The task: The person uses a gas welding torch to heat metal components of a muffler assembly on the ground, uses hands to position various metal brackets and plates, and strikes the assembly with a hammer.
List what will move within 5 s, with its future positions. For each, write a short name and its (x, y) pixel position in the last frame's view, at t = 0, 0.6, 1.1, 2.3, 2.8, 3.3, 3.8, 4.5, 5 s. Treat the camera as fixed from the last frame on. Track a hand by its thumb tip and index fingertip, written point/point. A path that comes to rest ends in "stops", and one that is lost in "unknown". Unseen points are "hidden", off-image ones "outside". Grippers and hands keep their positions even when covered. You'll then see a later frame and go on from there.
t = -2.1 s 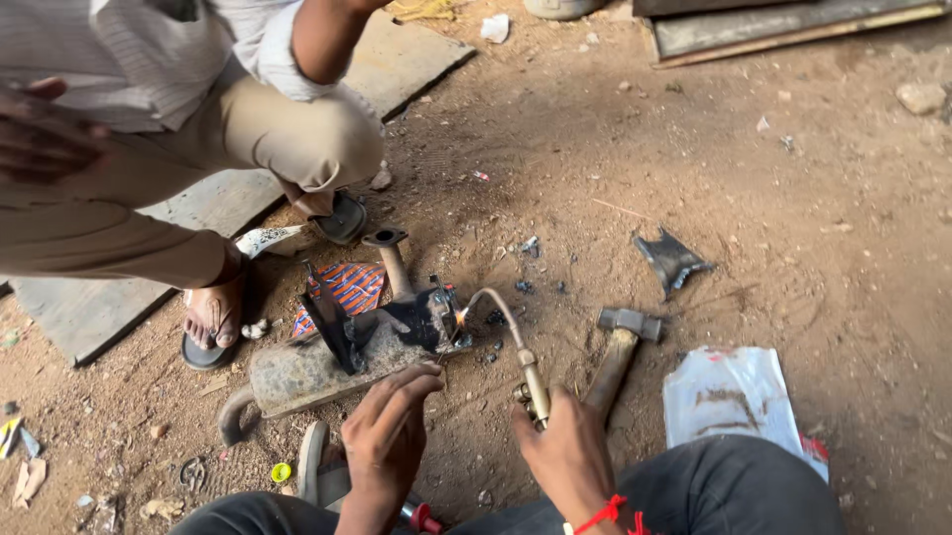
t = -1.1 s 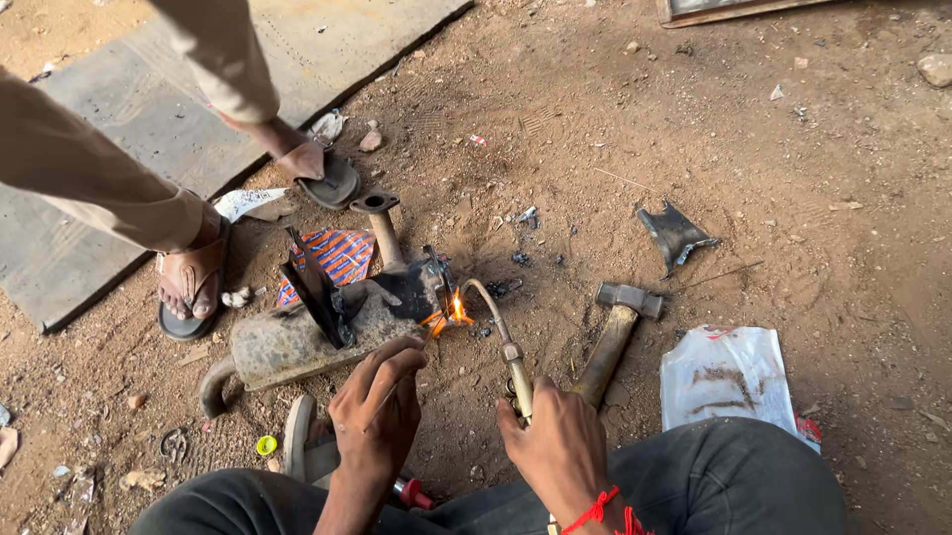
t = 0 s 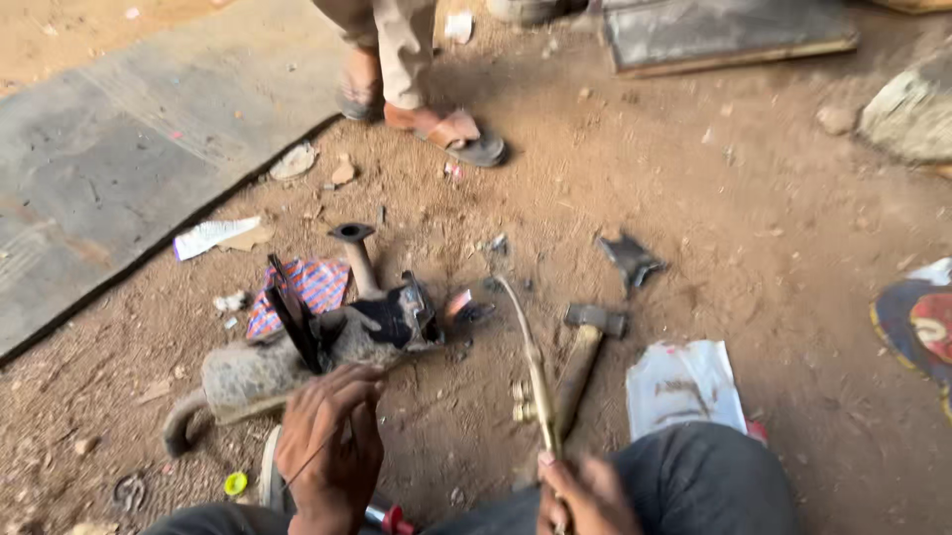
brass gas welding torch: (538, 386) (485, 409) (472, 419) (462, 420) (460, 419) (457, 419) stops
thin metal filler rod: (315, 453) (341, 417) (360, 392) (369, 391) (358, 399) (358, 399) (361, 392) stops
left hand: (362, 374)/(369, 377) (373, 367)/(370, 361) (371, 374)/(375, 371) (383, 373)/(382, 365) (371, 372)/(376, 370) (376, 371)/(378, 370) (377, 371)/(381, 369) stops
right hand: (538, 440)/(530, 456) (466, 470)/(457, 492) (453, 483)/(451, 498) (444, 482)/(441, 502) (444, 478)/(438, 498) (441, 478)/(435, 498) stops

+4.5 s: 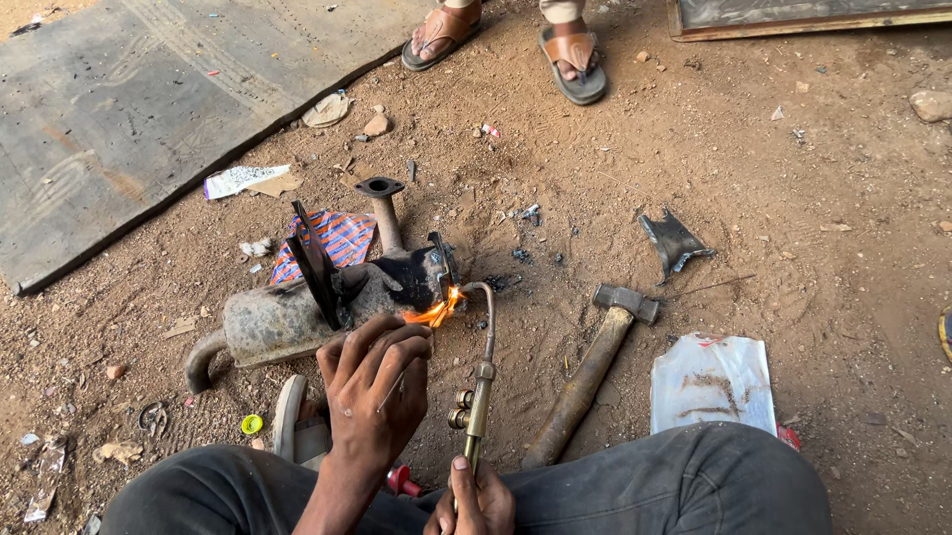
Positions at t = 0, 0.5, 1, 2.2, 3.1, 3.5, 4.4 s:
thin metal filler rod: (403, 372) (404, 369) (406, 370) (410, 363) (412, 359) (411, 348) (414, 340)

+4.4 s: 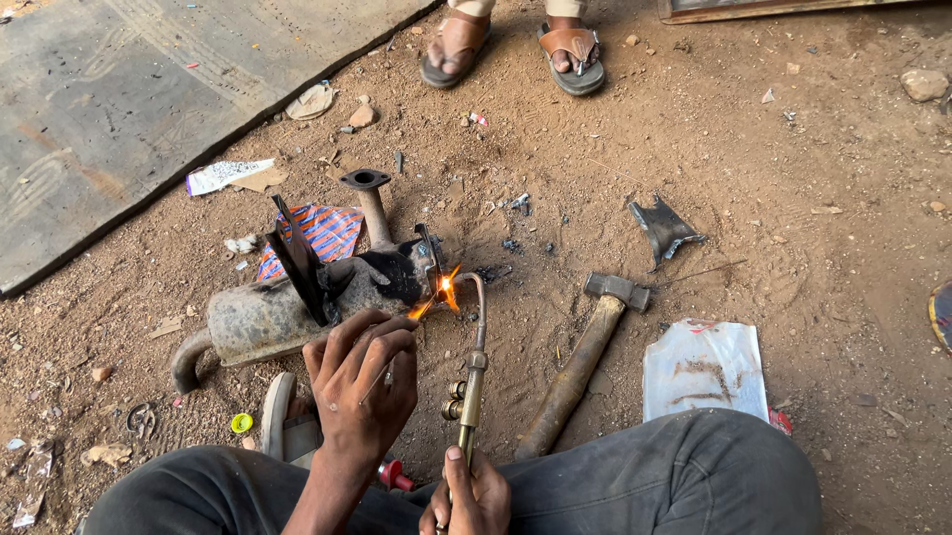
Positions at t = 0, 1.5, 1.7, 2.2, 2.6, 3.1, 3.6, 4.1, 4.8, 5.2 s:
left hand: (403, 340)/(408, 340) (396, 337)/(365, 340) (397, 340)/(374, 344) (385, 344)/(345, 362) (393, 354)/(375, 362) (387, 350)/(380, 355) (388, 350)/(381, 353) (390, 350)/(381, 359) (393, 350)/(384, 351) (394, 351)/(386, 351)

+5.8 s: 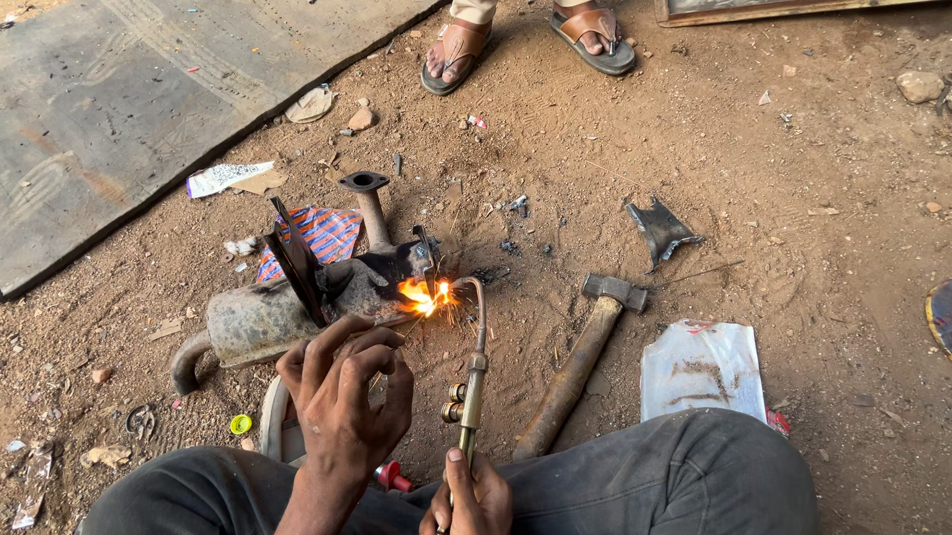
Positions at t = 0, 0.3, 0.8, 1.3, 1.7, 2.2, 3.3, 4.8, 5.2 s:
thin metal filler rod: (405, 328) (406, 330) (414, 343) stops
left hand: (394, 352)/(387, 354) (397, 355)/(390, 355) (421, 382)/(421, 379) (423, 398)/(425, 389) (420, 393)/(421, 388) (397, 381)/(398, 386) stops

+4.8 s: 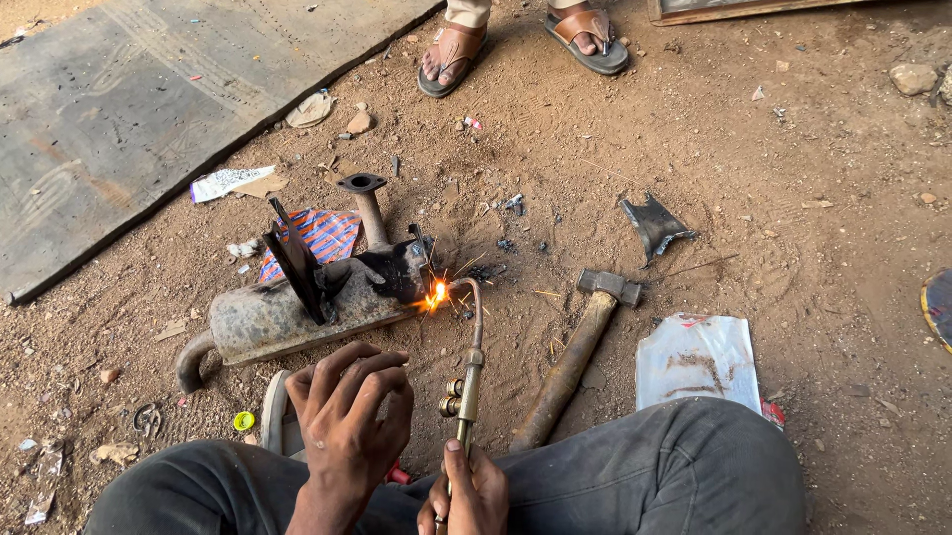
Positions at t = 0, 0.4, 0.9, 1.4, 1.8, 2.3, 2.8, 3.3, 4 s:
brass gas welding torch: (470, 386) (470, 387) (471, 388) (471, 389) (473, 388) (474, 397) (485, 369) (566, 249) (879, 316)
thin metal filler rod: (408, 342) (408, 343) (397, 339) (381, 346) (366, 333) (364, 318) (418, 166) (366, 130) (495, 354)
left hand: (400, 377)/(399, 379) (400, 376)/(398, 379) (384, 374)/(380, 384) (357, 378)/(312, 392) (314, 373)/(284, 402) (317, 339)/(286, 350) (360, 154)/(344, 139) (293, 130)/(264, 119) (445, 381)/(440, 387)
right hand: (455, 437)/(444, 468) (455, 436)/(444, 467) (456, 438)/(447, 470) (457, 438)/(447, 471) (457, 437)/(449, 467) (456, 447)/(451, 475) (476, 417)/(469, 431) (556, 283)/(550, 294) (835, 304)/(822, 329)

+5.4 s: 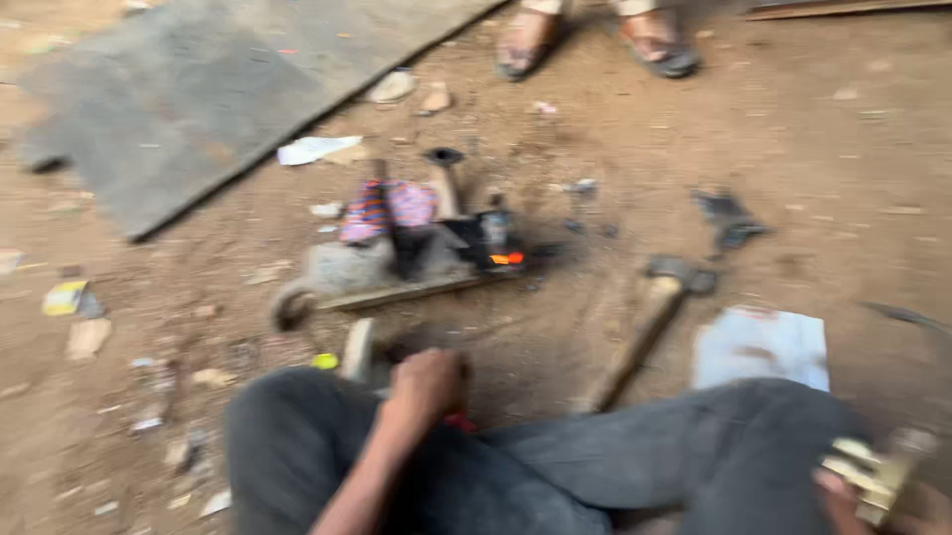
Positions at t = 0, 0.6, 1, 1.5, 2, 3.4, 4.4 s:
brass gas welding torch: (890, 476) (829, 458) (844, 473) stops
rusty muffler assembly: (399, 260) (399, 260) (399, 260) (399, 260) (399, 260) (366, 275) (357, 276)
right hand: (816, 464)/(804, 452) (766, 439)/(777, 466) (921, 431)/outside (750, 397)/(764, 401) (775, 423)/(785, 419) (511, 350)/(518, 317) (519, 334)/(530, 307)

